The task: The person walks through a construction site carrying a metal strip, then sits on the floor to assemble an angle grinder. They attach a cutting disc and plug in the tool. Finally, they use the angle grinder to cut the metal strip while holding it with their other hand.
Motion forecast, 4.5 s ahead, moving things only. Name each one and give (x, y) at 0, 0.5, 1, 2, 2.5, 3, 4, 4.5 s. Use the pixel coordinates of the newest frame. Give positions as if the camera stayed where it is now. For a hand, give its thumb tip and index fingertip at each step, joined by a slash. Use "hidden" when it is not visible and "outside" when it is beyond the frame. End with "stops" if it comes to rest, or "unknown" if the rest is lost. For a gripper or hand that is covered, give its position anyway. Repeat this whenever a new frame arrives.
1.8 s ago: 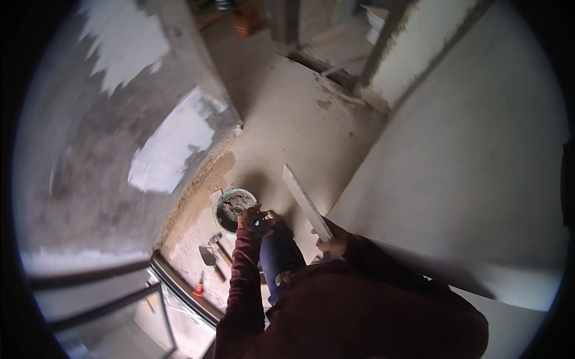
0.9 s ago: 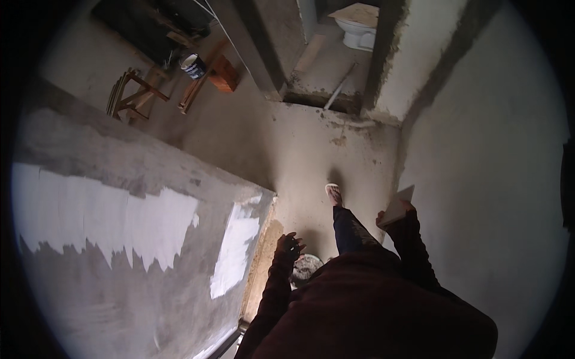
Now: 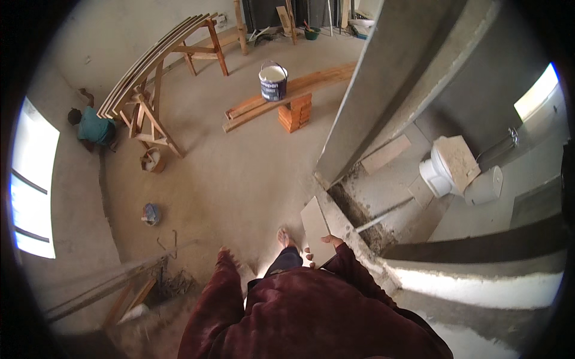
beige ceramic tile strip: (316, 230) (299, 157) (223, 94) (255, 54) (265, 64) hidden hidden hidden
left hand: (221, 243)/(229, 247) (202, 204)/(210, 211) (171, 176)/(174, 184) (212, 67)/(210, 72) (256, 42)/(253, 47) (288, 26)/(285, 30) (351, 25)/(350, 28) (371, 23)/(371, 26)
right hand: (324, 239)/(311, 240) (296, 170)/(298, 174) (222, 104)/(228, 110) (242, 54)/(251, 63) (257, 60)/(261, 71) (267, 51)/(268, 58) (328, 33)/(327, 38) (364, 36)/(364, 42)

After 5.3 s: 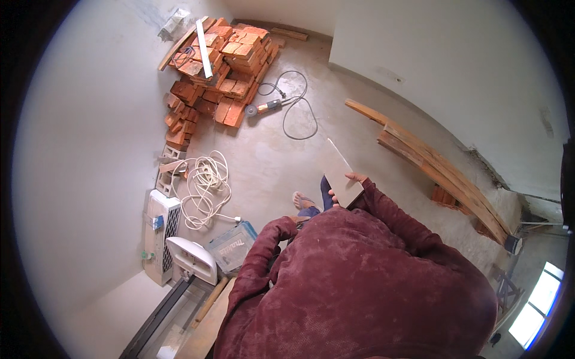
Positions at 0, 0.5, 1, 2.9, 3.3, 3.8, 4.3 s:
beige ceramic tile strip: (341, 172) (293, 110) (299, 110) (285, 103) (285, 103) (285, 103) hidden
blue and silver cutting disc: hidden hidden (230, 127) (235, 84) stops
red and black angle grinder: (268, 107) (268, 107) (268, 107) (265, 108) (244, 96) (232, 105) (226, 115)
dark gray abrasive disc: (251, 111) (251, 111) (251, 111) (251, 105) (238, 79) (229, 89) (225, 104)
metal lock nut: hidden hidden (246, 84) (251, 105) hidden hidden hidden
left hand: (306, 233)/(309, 224) (241, 207)/(242, 206) (230, 121)/(243, 129) (227, 106)/(230, 106) (230, 96)/(243, 90) (219, 100)/(234, 95) (215, 114)/(227, 106)
right hand: (349, 173)/(335, 182) (295, 125)/(295, 141) (294, 133)/(307, 133) (272, 113)/(269, 107) (248, 107)/(244, 100) (235, 117)/(234, 106) (229, 128)/(229, 112)

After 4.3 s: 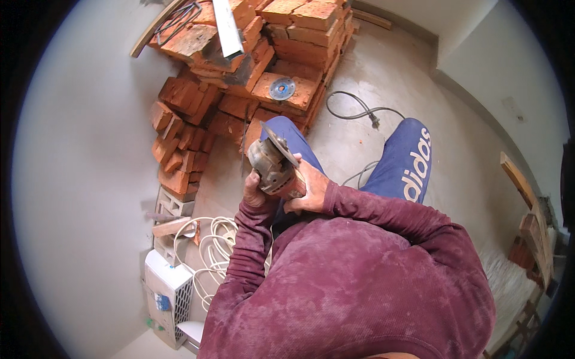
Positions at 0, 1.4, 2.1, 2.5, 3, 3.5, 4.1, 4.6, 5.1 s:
red and black angle grinder: (282, 176) (326, 181) (306, 177) (271, 160) (334, 203) (273, 222) (248, 199) (228, 184) (278, 175)
dark gray abrasive disc: (281, 146) (352, 154) (302, 140) (247, 134) (301, 222) (219, 233) (254, 184) (199, 164) (222, 142)
left hand: (250, 175)/(277, 145) (309, 167)/(322, 139) (254, 169)/(284, 134) (301, 160)/(312, 124) (389, 190)/(360, 150) (360, 197)/(325, 159) (333, 237)/(305, 193) (252, 198)/(267, 157) (258, 146)/(281, 129)
right hand: (288, 205)/(283, 160) (347, 112)/(312, 108) (387, 195)/(387, 187) (383, 170)/(373, 172) (409, 107)/(370, 128) (377, 126)/(337, 132) (353, 201)/(315, 180) (297, 136)/(275, 117) (265, 143)/(277, 136)

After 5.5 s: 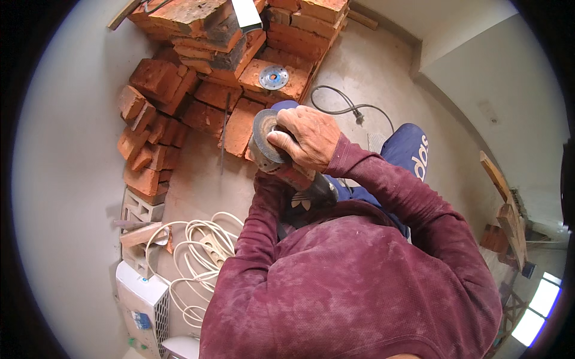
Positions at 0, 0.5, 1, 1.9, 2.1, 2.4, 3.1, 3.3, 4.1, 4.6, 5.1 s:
red and black angle grinder: (296, 175) (297, 169) (289, 170) (288, 163) (288, 160) (294, 160) (290, 159) (289, 157) (288, 157) (286, 154) (287, 141)
dark gray abrasive disc: (273, 136) (275, 130) (259, 132) (253, 133) (254, 129) (255, 133) (248, 134) (248, 131) (255, 125) (251, 125) (221, 105)
metal lock nut: hidden (280, 126) (261, 131) (255, 129) (255, 130) (257, 131) (249, 131) (248, 129) (248, 134) (271, 110) hidden
left hand: (261, 133)/(283, 117) (258, 126)/(280, 111) (250, 132)/(270, 116) (240, 134)/(256, 119) (233, 138)/(254, 118) (238, 129)/(256, 109) (234, 135)/(253, 113) (233, 135)/(253, 114) (236, 134)/(249, 117) (235, 136)/(247, 118) (235, 126)/(253, 115)
right hand: (276, 140)/(287, 129) (274, 156)/(264, 103) (268, 131)/(277, 113) (249, 138)/(261, 116) (246, 130)/(264, 112) (267, 134)/(251, 110) (258, 139)/(241, 116) (257, 133)/(252, 109) (259, 132)/(247, 111) (270, 94)/(259, 104) (226, 99)/(227, 103)

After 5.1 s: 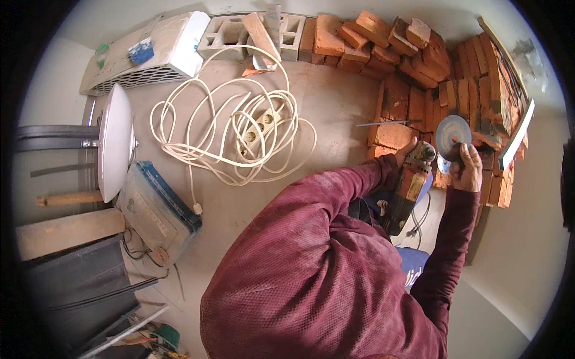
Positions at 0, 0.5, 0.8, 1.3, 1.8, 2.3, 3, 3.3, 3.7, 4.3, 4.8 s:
red and black angle grinder: (411, 185) (404, 198) (410, 201) (412, 184) (402, 188) (403, 187) (406, 194) (404, 196) (404, 191) (405, 193) (407, 194)
dark gray abrasive disc: (454, 138) (297, 163) (198, 200) hidden hidden hidden hidden hidden hidden hidden hidden
round metal backing flange: (428, 153) (430, 145) (434, 144) (426, 149) (418, 153) (418, 154) (432, 162) (433, 165) (458, 180) (446, 169) (432, 163)
left hand: (413, 137)/(429, 153) (424, 134)/(438, 151) (426, 127)/(440, 143) (416, 136)/(431, 150) (412, 135)/(426, 163) (413, 145)/(419, 162) (412, 148)/(419, 165) (416, 149)/(424, 165) (413, 144)/(422, 164) (414, 146)/(425, 171) (420, 151)/(428, 163)
right hand: (460, 144)/(455, 143) (306, 153)/(319, 156) (231, 190)/(245, 199) (434, 201)/(416, 192) (440, 202)/(440, 194) (436, 173)/(441, 171) (427, 167)/(438, 160) (427, 169)/(437, 165) (462, 187)/(456, 176) (445, 175)/(446, 167) (431, 170)/(437, 162)

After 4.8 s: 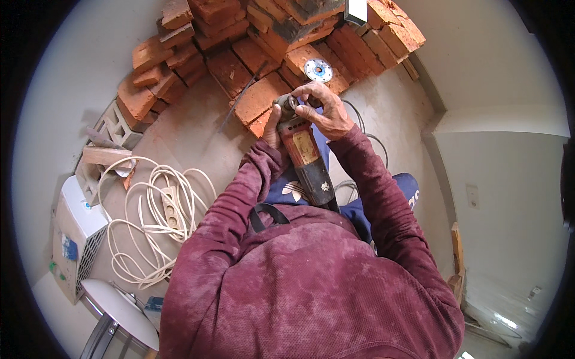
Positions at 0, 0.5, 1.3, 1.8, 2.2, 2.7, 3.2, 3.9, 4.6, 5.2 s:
round metal backing flange: (292, 103) (293, 101) (291, 102) (291, 102) (297, 100) (303, 100) (301, 100) (298, 99) (321, 89) (309, 93)
right hand: (297, 111)/(297, 96) (294, 113)/(293, 95) (294, 112)/(295, 93) (292, 114)/(296, 94) (300, 110)/(298, 90) (305, 107)/(309, 91) (303, 110)/(303, 91) (296, 110)/(306, 93) (317, 99)/(324, 87) (311, 101)/(313, 88)

